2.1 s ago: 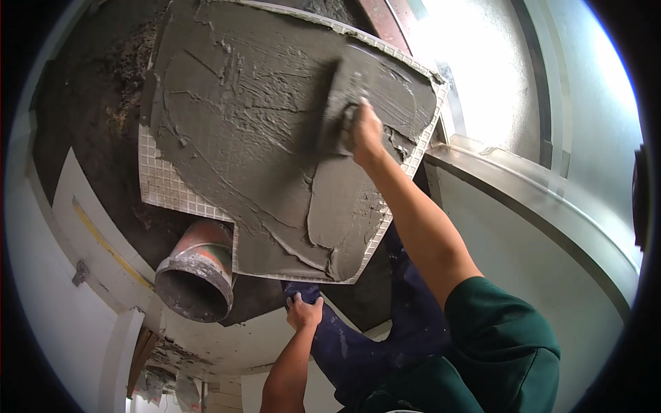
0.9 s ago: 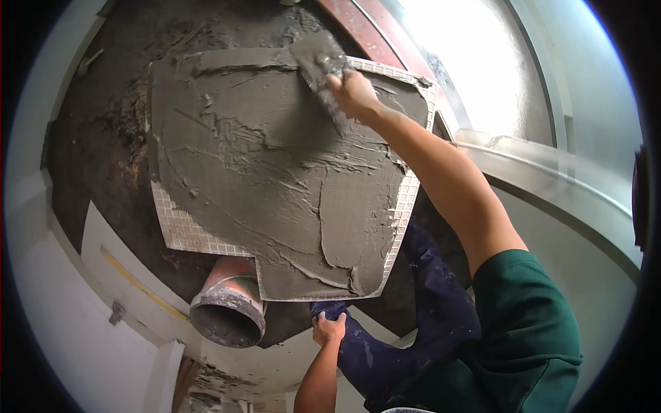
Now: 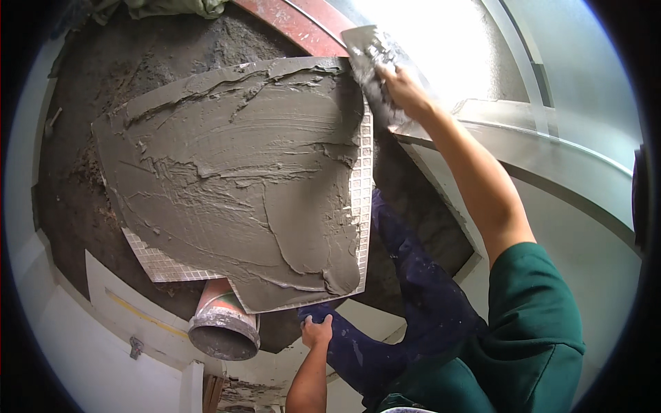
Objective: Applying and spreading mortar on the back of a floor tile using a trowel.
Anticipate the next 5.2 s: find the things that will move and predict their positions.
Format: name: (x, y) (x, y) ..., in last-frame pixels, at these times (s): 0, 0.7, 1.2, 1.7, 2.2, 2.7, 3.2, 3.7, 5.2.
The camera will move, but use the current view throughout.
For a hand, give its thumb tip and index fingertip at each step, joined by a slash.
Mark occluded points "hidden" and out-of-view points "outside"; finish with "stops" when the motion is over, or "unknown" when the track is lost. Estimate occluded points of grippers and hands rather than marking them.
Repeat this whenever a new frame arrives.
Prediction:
metal plastering trowel: (378, 72) (364, 102) (381, 106) (340, 105) (177, 122) (160, 224) (141, 243) (164, 222) (150, 266)
right hand: (374, 67)/(377, 79) (376, 116)/(381, 123) (397, 111)/(396, 127) (355, 103)/(355, 120) (178, 112)/(194, 121) (150, 218)/(168, 207) (142, 247)/(152, 230) (157, 220)/(168, 204) (147, 274)/(155, 256)

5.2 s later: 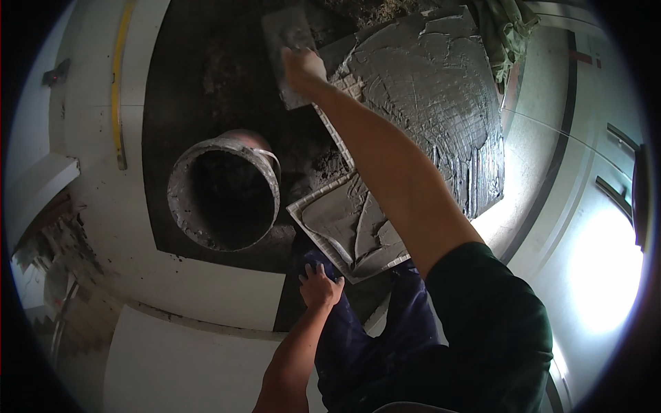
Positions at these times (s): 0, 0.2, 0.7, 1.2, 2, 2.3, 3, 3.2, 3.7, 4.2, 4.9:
metal plastering trowel: (289, 56) (298, 64) (392, 74) (318, 109) (435, 89) (434, 63) (359, 41) (413, 57) (439, 106) (400, 130) (290, 142)
right hand: (283, 54)/(299, 60) (310, 61)/(319, 69) (403, 70)/(402, 91) (315, 127)/(333, 125) (445, 92)/(440, 107) (446, 56)/(439, 71) (373, 30)/(369, 50) (425, 52)/(420, 70) (453, 105)/(449, 122) (409, 134)/(410, 149) (294, 155)/(313, 143)

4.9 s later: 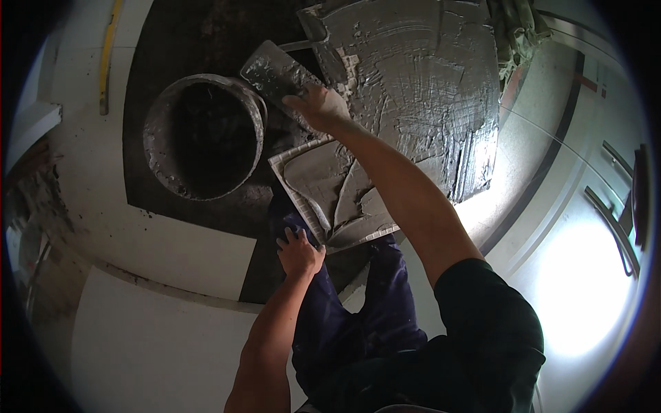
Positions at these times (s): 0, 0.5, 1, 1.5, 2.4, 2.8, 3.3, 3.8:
metal plastering trowel: (286, 87) (433, 111) (366, 200) (449, 186) (300, 80) (337, 91) (355, 49) (378, 93)
right hand: (289, 99)/(309, 93) (435, 120)/(436, 123) (365, 215)/(372, 210) (444, 189)/(439, 195) (300, 96)/(312, 93) (344, 105)/(351, 92) (366, 54)/(377, 53) (392, 99)/(393, 95)

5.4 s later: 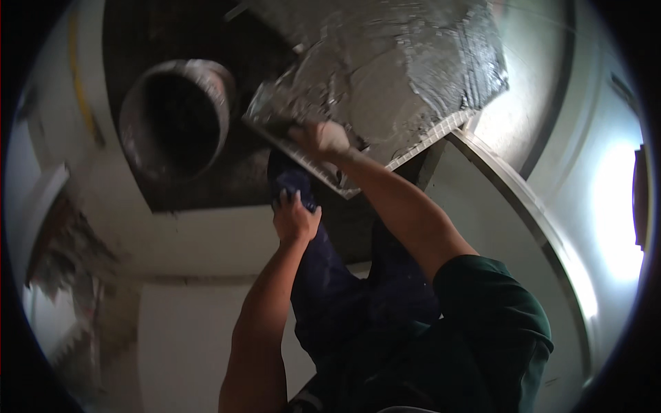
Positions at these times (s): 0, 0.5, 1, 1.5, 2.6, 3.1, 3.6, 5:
metal plastering trowel: (294, 122) (388, 102) (444, 105) (441, 100) (303, 91) (278, 89) (315, 144) (331, 158)
left hand: (315, 208)/(295, 193) (306, 213)/(285, 195) (315, 212)/(294, 200) (341, 257)/(303, 252) (355, 260)/(323, 255) stops
right hand: (291, 139)/(306, 136) (388, 116)/(397, 120) (445, 114)/(441, 122) (444, 110)/(440, 113) (316, 104)/(330, 89) (281, 94)/(302, 81) (322, 145)/(332, 132) (338, 175)/(353, 161)

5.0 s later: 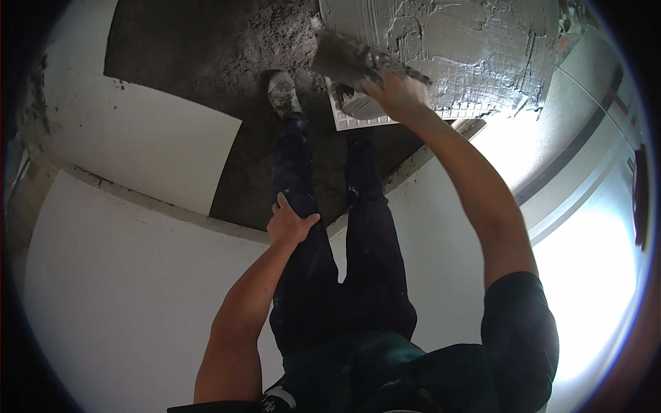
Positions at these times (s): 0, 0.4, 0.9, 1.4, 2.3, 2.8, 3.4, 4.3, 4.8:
metal plastering trowel: (364, 66) (333, 100) (331, 142) (360, 150) (424, 113) (412, 110) (458, 133) (493, 130) (511, 134)
left hand: (318, 217)/(277, 194) (317, 219)/(276, 195) (317, 218)/(277, 192) (315, 217)/(275, 192) (309, 209)/(274, 173) (310, 204)/(279, 167) (311, 203)/(281, 165) (316, 201)/(286, 164) (318, 206)/(284, 169)
right hand: (364, 87)/(384, 86) (334, 116)/(352, 113) (333, 156)/(347, 149) (361, 171)/(371, 163) (420, 122)/(413, 125) (402, 124)/(412, 124) (454, 133)/(444, 136) (493, 133)/(482, 133) (514, 138)/(504, 140)

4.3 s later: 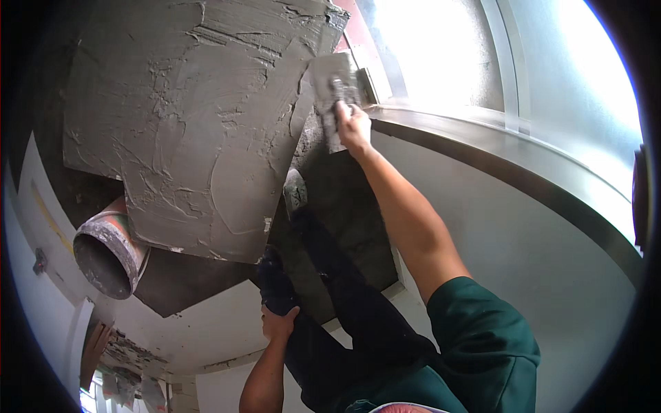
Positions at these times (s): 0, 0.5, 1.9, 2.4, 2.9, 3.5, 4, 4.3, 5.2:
metal plastering trowel: (338, 98) (356, 68) (279, 247) (195, 242) (230, 237) (218, 236) (163, 136) (209, 72) (132, 197)
left hand: (297, 310)/(262, 305) (305, 309)/(269, 305) (308, 315)/(279, 315) (300, 319)/(274, 316) (297, 321)/(274, 317) (292, 321)/(267, 316) (281, 307)/(253, 307) (295, 294)/(266, 300) (236, 296)/(211, 294)
right hand: (337, 104)/(339, 113) (362, 66)/(361, 82) (291, 263)/(297, 247) (200, 256)/(210, 237) (239, 256)/(248, 236) (228, 248)/(234, 232) (166, 145)/(186, 133) (204, 71)/(207, 90) (140, 217)/(155, 204)

